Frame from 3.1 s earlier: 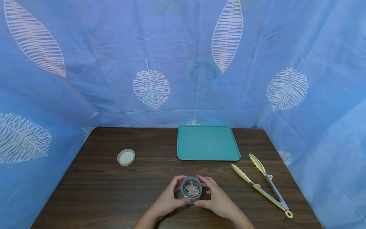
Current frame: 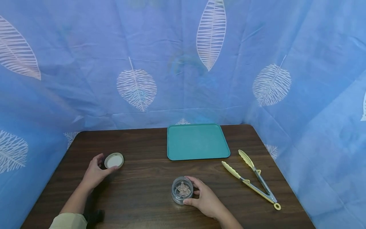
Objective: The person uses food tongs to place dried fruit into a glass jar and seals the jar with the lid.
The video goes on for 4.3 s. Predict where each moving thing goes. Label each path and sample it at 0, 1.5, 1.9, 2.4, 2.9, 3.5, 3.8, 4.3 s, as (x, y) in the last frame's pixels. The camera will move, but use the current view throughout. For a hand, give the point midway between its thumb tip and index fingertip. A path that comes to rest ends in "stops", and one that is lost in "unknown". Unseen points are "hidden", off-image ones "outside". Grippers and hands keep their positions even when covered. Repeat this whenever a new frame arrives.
cream jar lid: (114, 161) (112, 161) (110, 162) (116, 167) (133, 178) (147, 188) (153, 190) (155, 192)
left hand: (113, 160) (116, 161) (114, 163) (121, 167) (138, 178) (152, 186) (158, 189) (162, 189)
right hand: (188, 189) (186, 188) (186, 189) (185, 190) (185, 190) (183, 191) (180, 193) (179, 195)

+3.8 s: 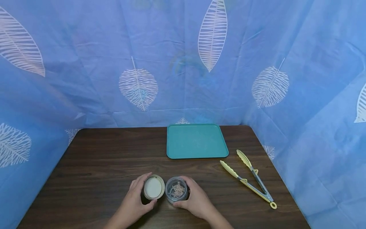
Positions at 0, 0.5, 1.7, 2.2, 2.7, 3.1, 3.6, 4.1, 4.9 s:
cream jar lid: (154, 187) (156, 188) (167, 186) (167, 187) (166, 187) (166, 187) (167, 187) (166, 191) (167, 191)
left hand: (158, 187) (162, 186) (175, 184) (174, 185) (174, 186) (173, 186) (174, 186) (173, 190) (172, 193)

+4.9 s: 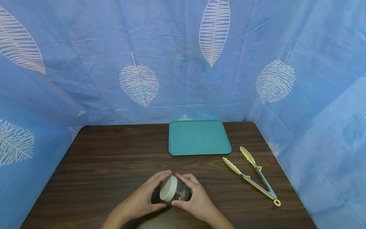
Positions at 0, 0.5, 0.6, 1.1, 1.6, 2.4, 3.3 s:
cream jar lid: (169, 188) (167, 188) (166, 189) (167, 190) (165, 192) (172, 184) (183, 177)
left hand: (173, 191) (171, 180) (171, 182) (175, 187) (174, 191) (175, 185) (185, 177)
right hand: (177, 187) (175, 188) (174, 189) (175, 190) (173, 193) (180, 184) (189, 180)

